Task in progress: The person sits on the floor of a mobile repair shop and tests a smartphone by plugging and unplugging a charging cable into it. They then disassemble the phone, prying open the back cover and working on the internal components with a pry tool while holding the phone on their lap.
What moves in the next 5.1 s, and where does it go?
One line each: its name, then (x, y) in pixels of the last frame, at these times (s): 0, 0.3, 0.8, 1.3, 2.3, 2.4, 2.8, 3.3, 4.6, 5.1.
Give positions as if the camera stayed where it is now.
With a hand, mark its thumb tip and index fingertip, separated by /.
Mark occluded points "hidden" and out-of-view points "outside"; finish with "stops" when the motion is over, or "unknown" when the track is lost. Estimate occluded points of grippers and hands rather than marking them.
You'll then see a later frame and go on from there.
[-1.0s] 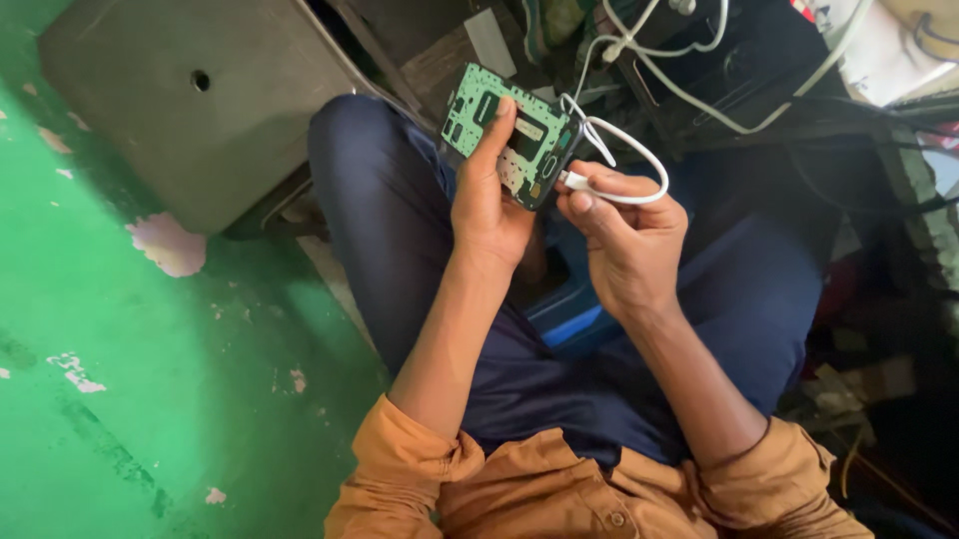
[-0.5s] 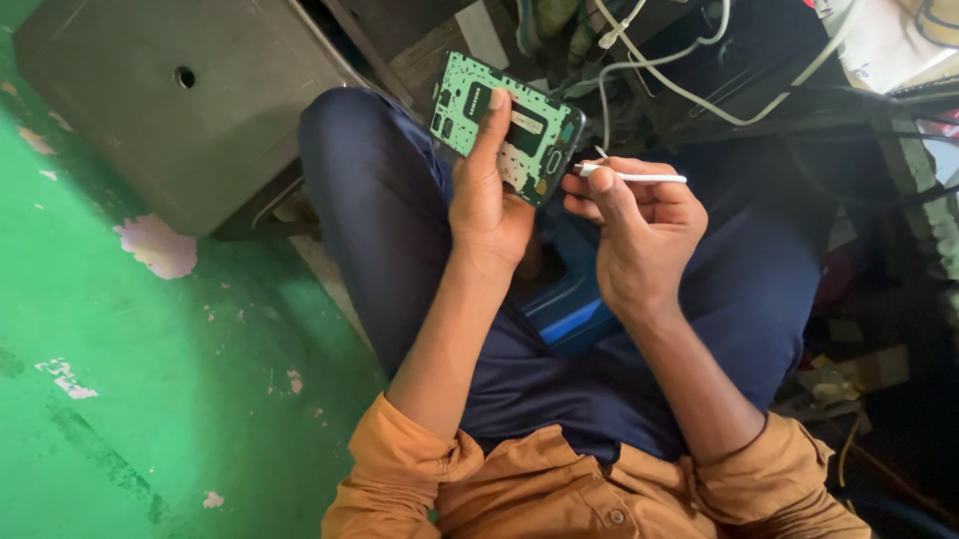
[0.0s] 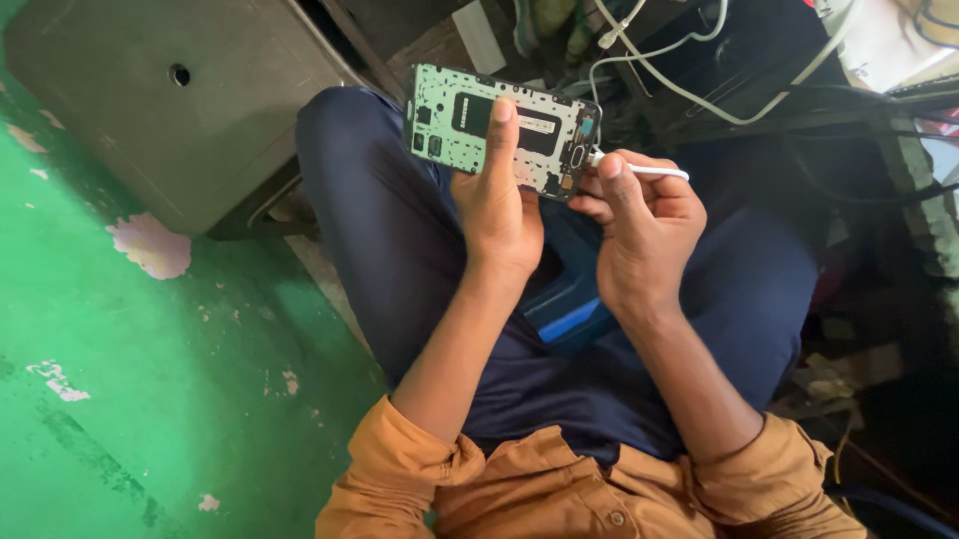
opened Samsung smartphone: (502, 132) (501, 136) (510, 88) (532, 44) (512, 29) (520, 30) (539, 29) (544, 25) (594, 69) (671, 275)
white charging cable: (598, 102) (601, 77) (570, 13) (530, 105) (516, 134) (514, 133) (507, 130) (501, 123) hidden hidden
left hand: (502, 113)/(503, 107) (512, 119)/(509, 112) (541, 80)/(553, 80) (566, 54)/(573, 43) (552, 35)/outside (560, 41)/(565, 4) (580, 49)/(584, 12) (584, 49)/(590, 11) (617, 78)/(644, 70) (686, 232)/(714, 254)
right hand: (617, 161)/(615, 158) (617, 157)/(619, 157) (629, 138)/(605, 129) (647, 116)/(615, 96) (622, 157)/(629, 134) (616, 157)/(623, 141) (614, 145)/(618, 158) (609, 144)/(604, 172) (751, 277)/(773, 238) outside

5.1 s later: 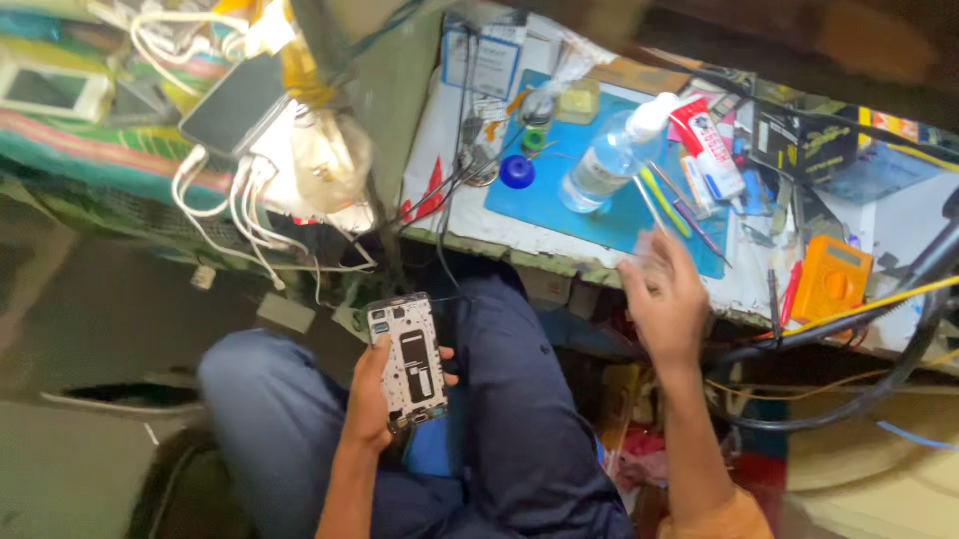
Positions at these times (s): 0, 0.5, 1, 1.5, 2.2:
opened Samsung smartphone: (408, 361) (501, 307) (581, 223) (586, 246) (596, 233)
left hand: (382, 335)/(426, 328) (495, 282)/(513, 273) (588, 183)/(565, 163) (581, 206)/(571, 203) (592, 281)/(598, 240)
right hand: (616, 265)/(652, 231) (672, 129)/(719, 110) (723, 76)/(757, 58) (713, 174)/(732, 158) (694, 229)/(705, 213)

